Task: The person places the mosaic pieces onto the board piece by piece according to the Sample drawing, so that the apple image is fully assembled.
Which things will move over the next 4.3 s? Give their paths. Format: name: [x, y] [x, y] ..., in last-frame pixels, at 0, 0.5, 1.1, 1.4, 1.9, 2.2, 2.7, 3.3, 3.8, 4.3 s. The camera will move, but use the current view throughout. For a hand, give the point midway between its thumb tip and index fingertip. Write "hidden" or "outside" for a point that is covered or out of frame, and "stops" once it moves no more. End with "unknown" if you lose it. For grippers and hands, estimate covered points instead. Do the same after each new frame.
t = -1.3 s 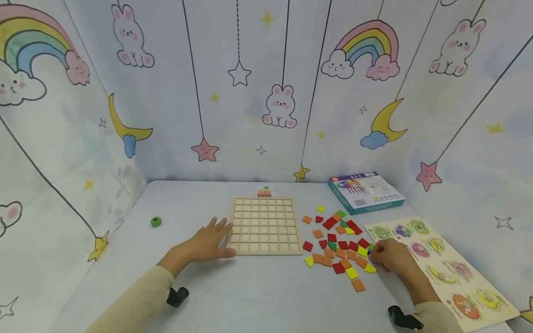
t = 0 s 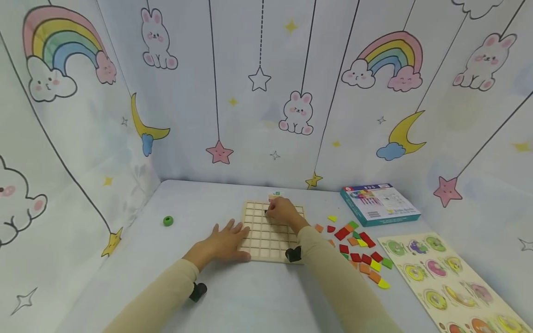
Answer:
dark green quarter-circle piece: [356, 235] [356, 235] [356, 235] [356, 235] [356, 235] [356, 235] [355, 233] [354, 231] [341, 215] [319, 207]
right hand: [273, 216] [268, 216] [278, 205] [326, 198] [356, 211] [359, 224] [356, 234] [354, 225] [345, 213] [323, 206]

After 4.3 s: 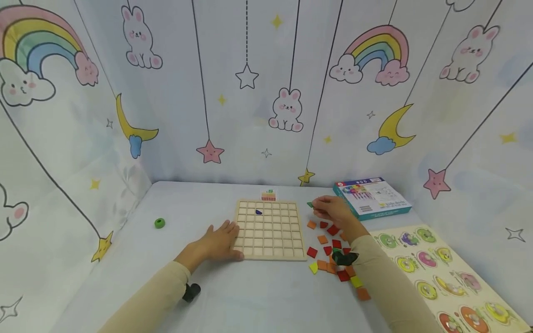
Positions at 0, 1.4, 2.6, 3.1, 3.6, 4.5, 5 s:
dark green quarter-circle piece: [311, 204] [267, 205] stops
light green square piece: [345, 220] [345, 220] [345, 220] [345, 220] [345, 220] [328, 198] [280, 200]
right hand: [315, 203] [270, 203] [346, 207] [348, 217] [350, 222] [332, 198] [283, 200]

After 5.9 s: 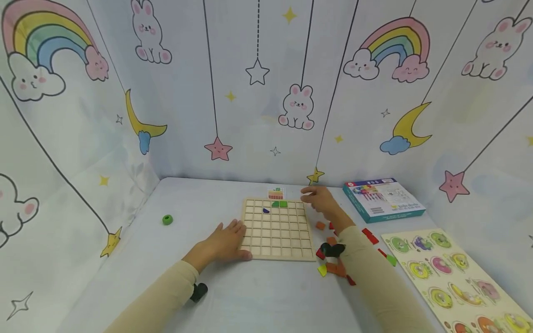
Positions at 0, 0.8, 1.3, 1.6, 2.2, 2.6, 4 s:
dark green quarter-circle piece: [347, 255] [347, 255] [347, 255] [347, 255] [346, 253] [347, 247] [291, 209]
right hand: [303, 196] [372, 238] [398, 253] [367, 253] [350, 256] [350, 251] [294, 206]

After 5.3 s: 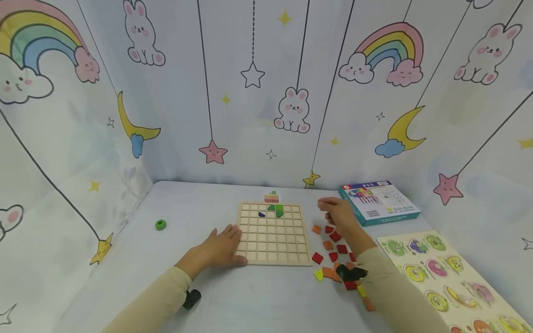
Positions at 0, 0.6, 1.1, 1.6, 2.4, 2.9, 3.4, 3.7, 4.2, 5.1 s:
light green square piece: [388, 264] [388, 264] [385, 264] [358, 243] [318, 211] [280, 207] [272, 212] stops
right hand: [321, 203] [388, 247] [387, 260] [388, 264] [321, 211] [282, 206] [272, 213] [272, 213] [333, 204] [331, 214]

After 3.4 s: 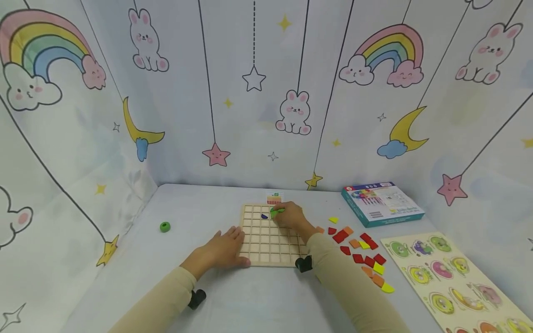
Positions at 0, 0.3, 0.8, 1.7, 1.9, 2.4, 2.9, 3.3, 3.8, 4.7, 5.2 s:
yellow quarter-circle piece: [333, 220] [333, 220] [333, 220] [332, 216] [326, 210] [308, 203] [277, 207] [248, 220] stops
right hand: [275, 215] [275, 214] [336, 205] [334, 216] [329, 208] [312, 200] [281, 207] [250, 221] [249, 223] [334, 229] [386, 263]

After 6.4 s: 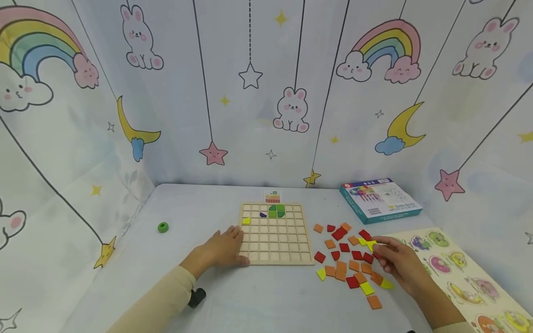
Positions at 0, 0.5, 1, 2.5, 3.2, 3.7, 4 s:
yellow square piece: [371, 245] [309, 201] [261, 208] [254, 222] stops
yellow square piece: [363, 241] [363, 241] [363, 241] [363, 241] [363, 240] [337, 212] [301, 208]
right hand: [373, 241] [313, 199] [264, 208] [362, 230] [368, 244] [342, 211] [306, 209]

